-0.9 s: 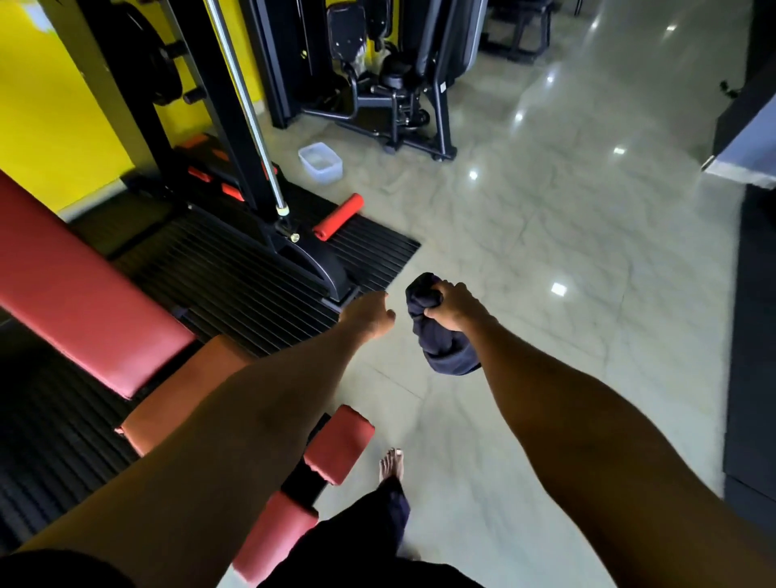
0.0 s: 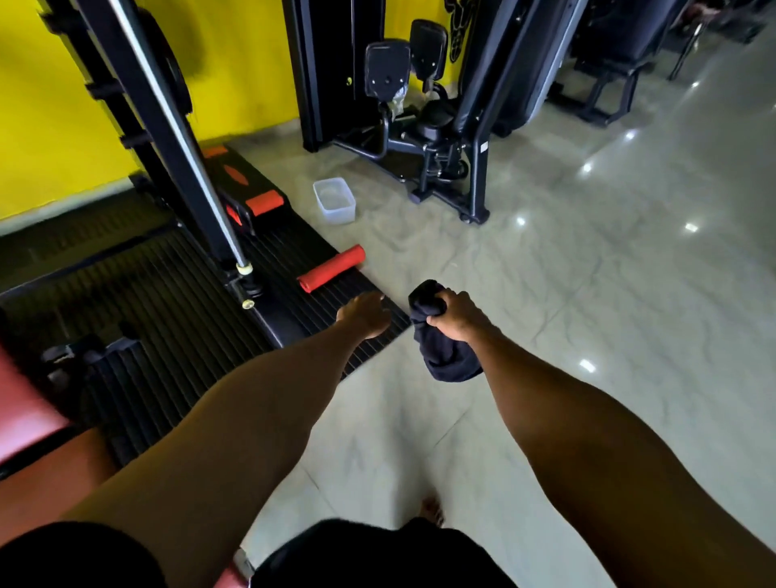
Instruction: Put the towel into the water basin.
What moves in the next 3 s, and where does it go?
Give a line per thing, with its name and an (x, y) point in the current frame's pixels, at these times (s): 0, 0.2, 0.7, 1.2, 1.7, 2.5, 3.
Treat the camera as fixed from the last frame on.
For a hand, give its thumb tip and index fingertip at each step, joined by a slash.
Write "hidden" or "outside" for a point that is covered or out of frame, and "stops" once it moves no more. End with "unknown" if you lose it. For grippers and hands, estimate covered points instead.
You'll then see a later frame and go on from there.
dark towel: (444, 336) (464, 296) (453, 197) (427, 151) (402, 117) (353, 104) (337, 108)
left hand: (388, 309)/(381, 293) (406, 270)/(398, 258) (415, 175)/(407, 170) (398, 136)/(389, 135) (371, 110)/(362, 110) (329, 107)/(321, 114) (321, 105)/(315, 114)
right hand: (432, 318)/(438, 296) (452, 276)/(453, 257) (442, 183)/(442, 171) (419, 136)/(416, 130) (394, 107)/(387, 105) (342, 94)/(339, 96) (325, 97)/(325, 101)

